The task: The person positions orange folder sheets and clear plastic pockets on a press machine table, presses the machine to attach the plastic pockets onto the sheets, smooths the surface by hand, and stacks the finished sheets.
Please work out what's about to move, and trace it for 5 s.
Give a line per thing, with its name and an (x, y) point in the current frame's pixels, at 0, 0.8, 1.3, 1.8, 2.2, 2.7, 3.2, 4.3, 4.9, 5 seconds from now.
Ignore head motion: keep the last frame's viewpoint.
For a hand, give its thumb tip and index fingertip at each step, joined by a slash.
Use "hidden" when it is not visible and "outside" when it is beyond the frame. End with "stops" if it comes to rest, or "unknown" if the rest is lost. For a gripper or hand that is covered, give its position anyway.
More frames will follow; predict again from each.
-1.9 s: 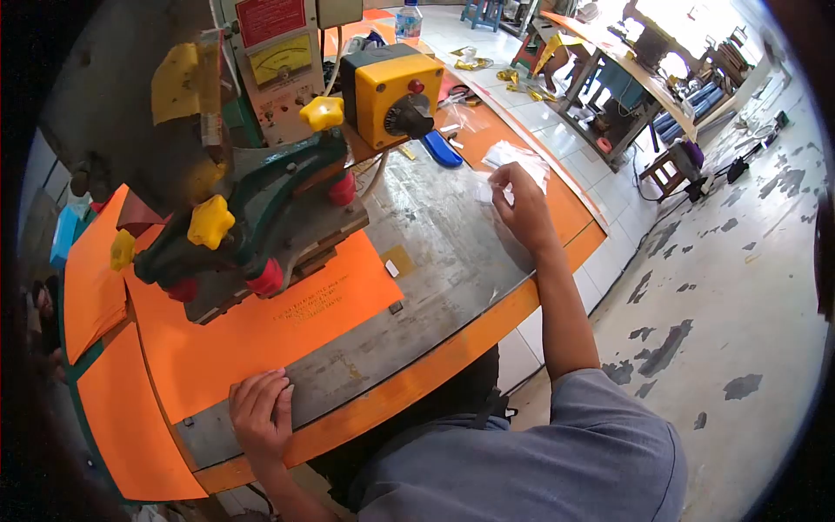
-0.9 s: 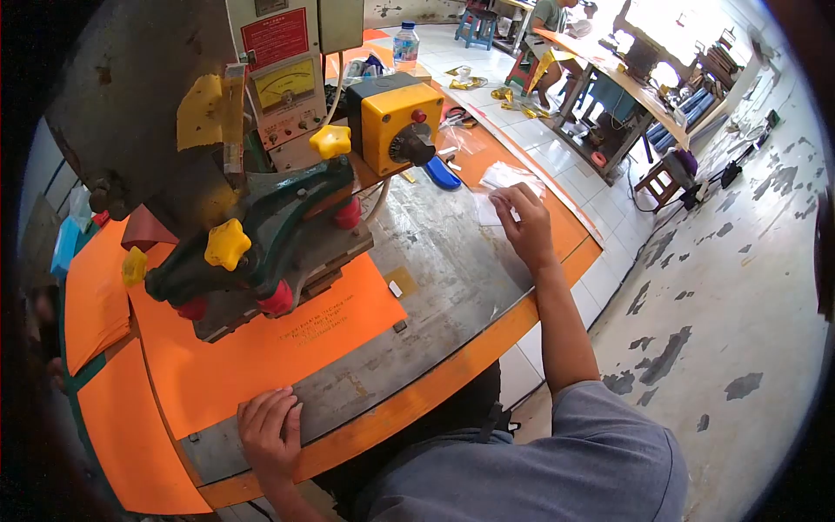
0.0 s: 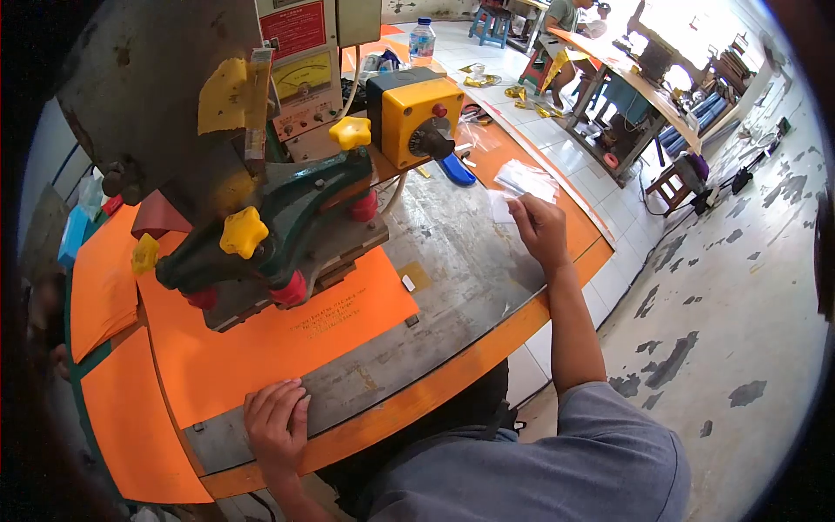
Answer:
clear plastic pocket: (506, 202) (512, 205) (512, 200) (514, 203) (518, 205) (516, 207) (375, 369) (327, 352) (343, 332) (339, 337)
left hand: (302, 398)/(298, 393) (303, 396)/(297, 391) (304, 398)/(299, 393) (304, 395)/(299, 390) (305, 398)/(297, 393) (306, 398)/(298, 393) (323, 410)/(309, 402) (289, 373)/(290, 358) (346, 391)/(326, 352) (347, 389)/(323, 350)
right hand: (508, 202)/(517, 212) (521, 195)/(523, 209) (519, 194)/(520, 197) (523, 193)/(522, 201) (527, 190)/(526, 199) (523, 194)/(520, 202) (390, 366)/(406, 363) (368, 336)/(367, 328) (391, 345)/(377, 316) (382, 360)/(366, 326)

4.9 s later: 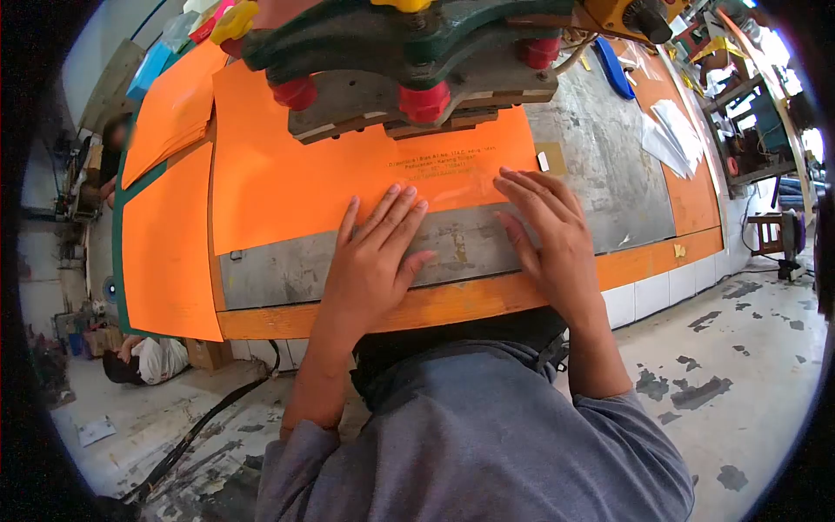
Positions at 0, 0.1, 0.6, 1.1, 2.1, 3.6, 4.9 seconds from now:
clear plastic pocket: (457, 185) (449, 189) (441, 175) (439, 156) (438, 149) stops
left hand: (429, 256)/(425, 202) (431, 254)/(422, 199) (426, 227)/(413, 172) (422, 209)/(414, 157) (416, 196)/(395, 180) (410, 195)/(392, 164) (409, 196)/(388, 152)
right hand: (507, 221)/(506, 181) (489, 234)/(489, 187) (470, 222)/(476, 171) (463, 200)/(478, 153) (459, 199)/(476, 149) stops

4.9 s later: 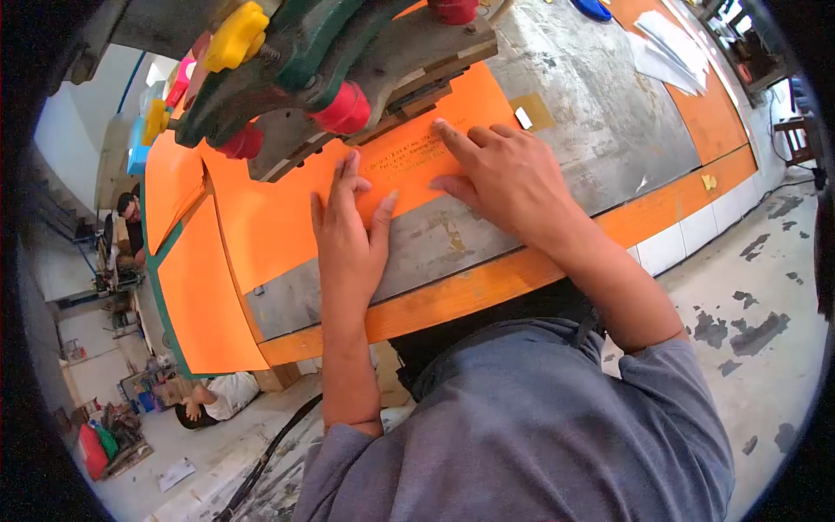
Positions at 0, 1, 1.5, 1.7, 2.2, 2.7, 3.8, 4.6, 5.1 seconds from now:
left hand: (390, 197)/(356, 160) (395, 201)/(350, 161) (393, 206)/(346, 163) (386, 215)/(357, 185) (408, 233)/(391, 214) (411, 234)/(392, 220) (413, 236)/(393, 219) (410, 235)/(392, 212) (411, 235)/(392, 210)
right hand: (437, 186)/(446, 123) (438, 184)/(438, 120) (443, 185)/(438, 126) (458, 199)/(447, 150) (452, 236)/(437, 188) (443, 237)/(437, 187) (438, 240)/(436, 189) unknown

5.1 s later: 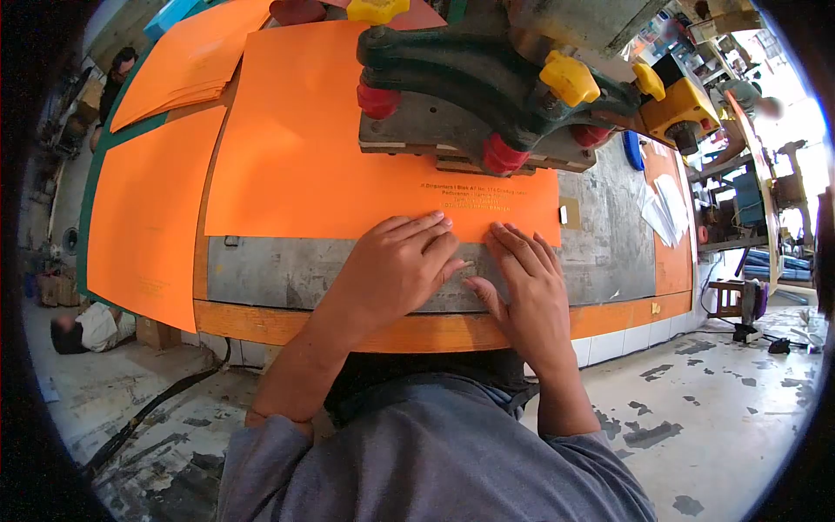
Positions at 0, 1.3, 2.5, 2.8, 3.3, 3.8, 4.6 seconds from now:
orange folder sheet with gold lettering: (368, 159) (368, 159) (382, 154) (391, 156) (401, 231) stops
clear plastic pocket: (474, 180) (474, 180) (482, 182) (489, 180) (490, 252) (490, 253) (483, 255)
left hand: (455, 265)/(448, 235) (454, 265)/(448, 236) (446, 250)/(469, 228) (427, 221)/(451, 196) (434, 343)/(437, 314) (506, 246)/(508, 226) (329, 272)/(321, 274)

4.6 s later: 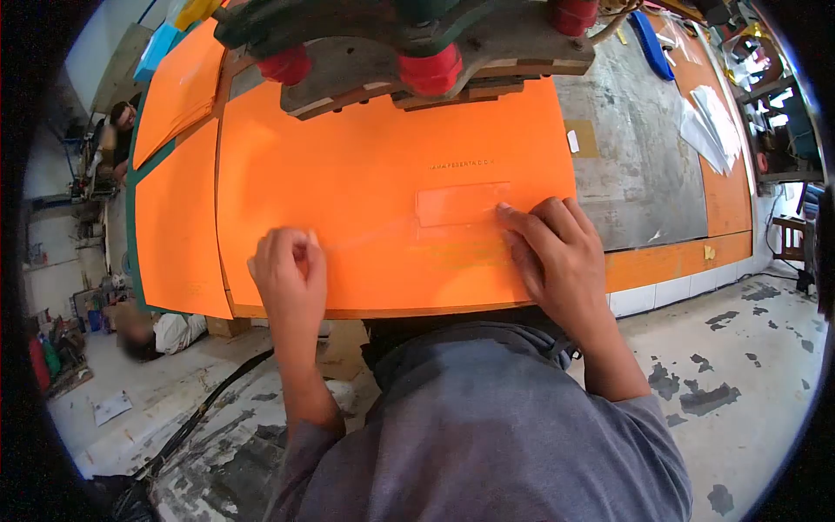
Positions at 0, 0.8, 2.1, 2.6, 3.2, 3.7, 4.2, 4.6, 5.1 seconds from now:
left hand: (321, 246)/(311, 249) (400, 246)/(390, 208) (427, 254)/(416, 210) (425, 247)/(409, 197) (437, 253)/(424, 200) (434, 266)/(430, 231) (445, 273)/(441, 224) (432, 261)/(409, 213) unknown
right hand: (513, 242)/(507, 213) (469, 362)/(468, 350) (458, 249)/(437, 226) (546, 213)/(537, 192) (526, 219)/(509, 190) (545, 241)/(522, 220) (507, 249)/(475, 228) (543, 245)/(517, 221) (474, 217)/(444, 190)

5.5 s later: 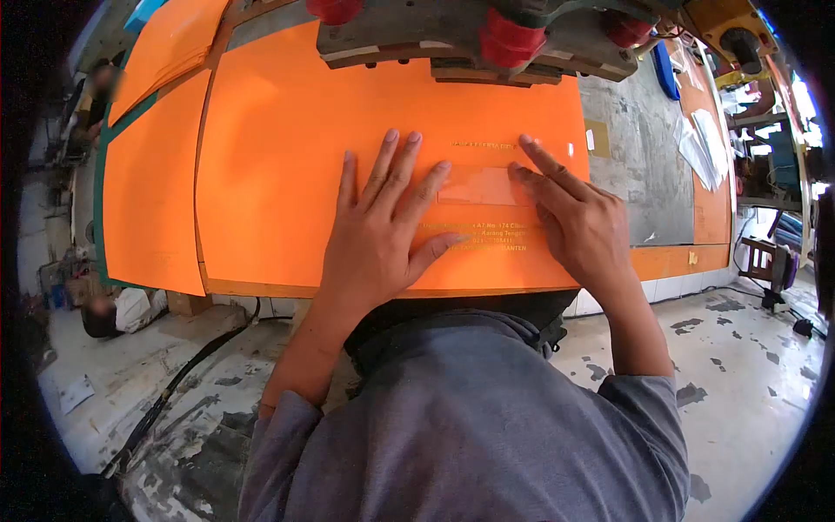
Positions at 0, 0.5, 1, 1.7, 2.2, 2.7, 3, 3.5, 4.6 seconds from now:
left hand: (457, 235)/(440, 165) (463, 248)/(446, 176) (455, 241)/(445, 188) (432, 236)/(425, 222) (411, 222)/(415, 188) (421, 227)/(427, 189) (423, 236)/(432, 200) (431, 248)/(431, 228) (456, 247)/(442, 198)
right hand: (547, 204)/(522, 175) (552, 207)/(538, 175) (500, 212)/(486, 182) (462, 223)/(443, 193) (461, 233)/(439, 208) (477, 264)/(456, 239) (493, 263)/(471, 236) (535, 249)/(517, 227) (573, 216)/(571, 195)

